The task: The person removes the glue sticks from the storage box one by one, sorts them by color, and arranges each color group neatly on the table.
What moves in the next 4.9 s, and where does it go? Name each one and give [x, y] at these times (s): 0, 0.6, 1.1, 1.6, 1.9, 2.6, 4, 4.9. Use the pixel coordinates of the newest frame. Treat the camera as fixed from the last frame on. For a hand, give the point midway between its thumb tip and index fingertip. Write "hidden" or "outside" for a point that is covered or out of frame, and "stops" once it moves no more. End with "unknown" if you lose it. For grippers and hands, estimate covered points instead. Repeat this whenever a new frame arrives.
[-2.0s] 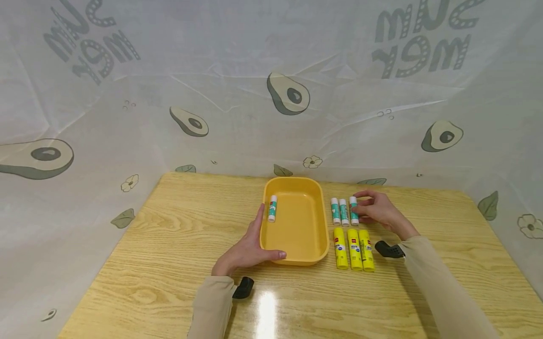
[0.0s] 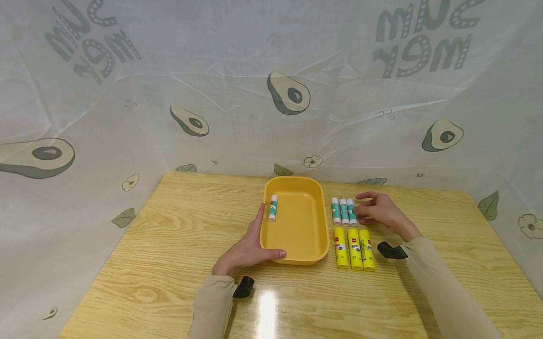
right hand: [359, 203] [355, 197] [343, 192] [330, 188] [321, 185] [300, 181] [279, 201] [278, 207]

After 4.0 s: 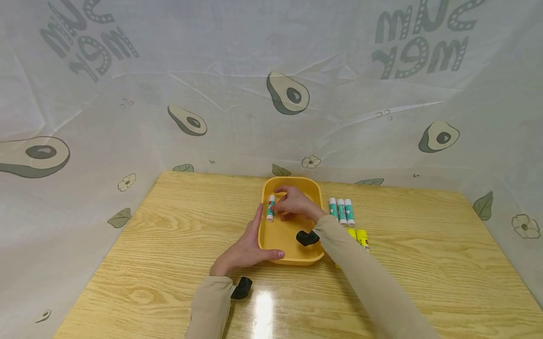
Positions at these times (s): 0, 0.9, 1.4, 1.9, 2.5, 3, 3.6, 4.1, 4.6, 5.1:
green and white glue stick: [271, 208] [273, 209] [275, 209] [278, 209] [280, 206] [289, 203] [301, 202] [314, 202] [325, 205] [339, 206]
right hand: [277, 202] [277, 207] [279, 204] [282, 204] [282, 200] [291, 197] [304, 197] [317, 196] [328, 198] [342, 199]

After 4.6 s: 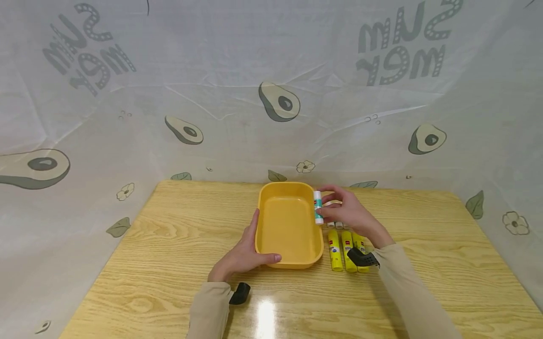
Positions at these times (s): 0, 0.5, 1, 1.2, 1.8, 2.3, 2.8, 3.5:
green and white glue stick: [318, 207] [332, 208] [345, 209] [348, 210] [354, 213] stops
right hand: [322, 201] [335, 202] [348, 202] [351, 203] [357, 204] [356, 207] stops

